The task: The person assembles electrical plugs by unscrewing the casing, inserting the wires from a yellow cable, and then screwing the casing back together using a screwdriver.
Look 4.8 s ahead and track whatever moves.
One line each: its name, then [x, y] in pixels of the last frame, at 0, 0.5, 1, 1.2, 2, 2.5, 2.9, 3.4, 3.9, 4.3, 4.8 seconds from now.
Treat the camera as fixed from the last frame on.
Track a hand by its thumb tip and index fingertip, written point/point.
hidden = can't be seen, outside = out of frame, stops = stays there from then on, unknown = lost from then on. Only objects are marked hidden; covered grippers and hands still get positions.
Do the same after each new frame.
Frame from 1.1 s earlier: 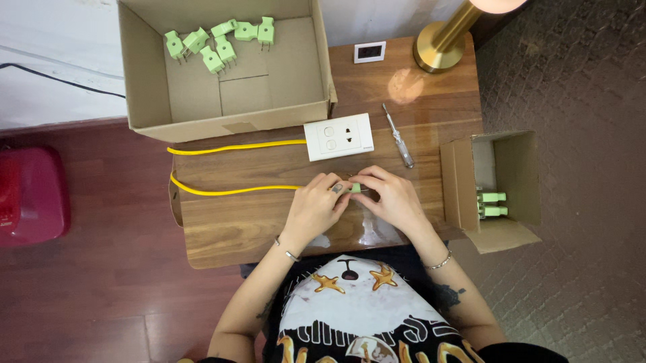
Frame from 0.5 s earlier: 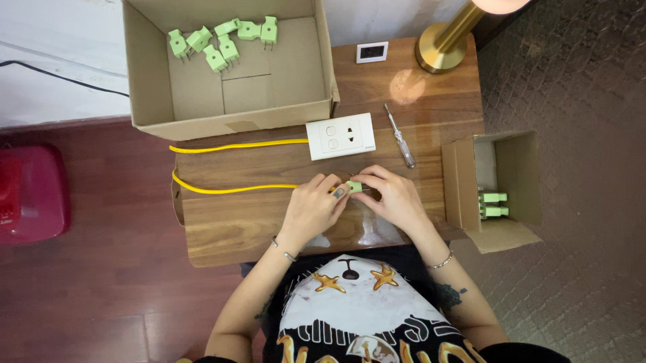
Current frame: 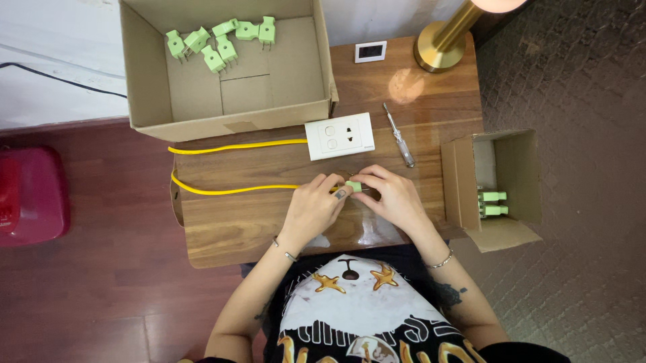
light green plug: [352, 187] [351, 188] [354, 190] [349, 180] [343, 169] [346, 173] [346, 174] [349, 175] [347, 171] stops
clear-handled screwdriver: [399, 137] [399, 137] [399, 137] [399, 137] [399, 137] [399, 137] [399, 137] [399, 137] [400, 138] [407, 173] [378, 188]
left hand: [343, 196]/[343, 195] [343, 194]/[349, 190] [346, 197]/[348, 190] [346, 192]/[345, 179] [340, 179]/[339, 170] [349, 185]/[346, 175] [348, 185]/[347, 175] [348, 186]/[348, 176] [342, 182]/[343, 175] stops
right hand: [354, 195]/[352, 181] [357, 198]/[352, 182] [357, 197]/[353, 182] [367, 173]/[358, 162] [357, 174]/[358, 175] [354, 179]/[356, 179] [351, 179]/[356, 179] [355, 173]/[364, 167] [402, 155]/[416, 154] [416, 180]/[420, 174] [387, 196]/[383, 193]

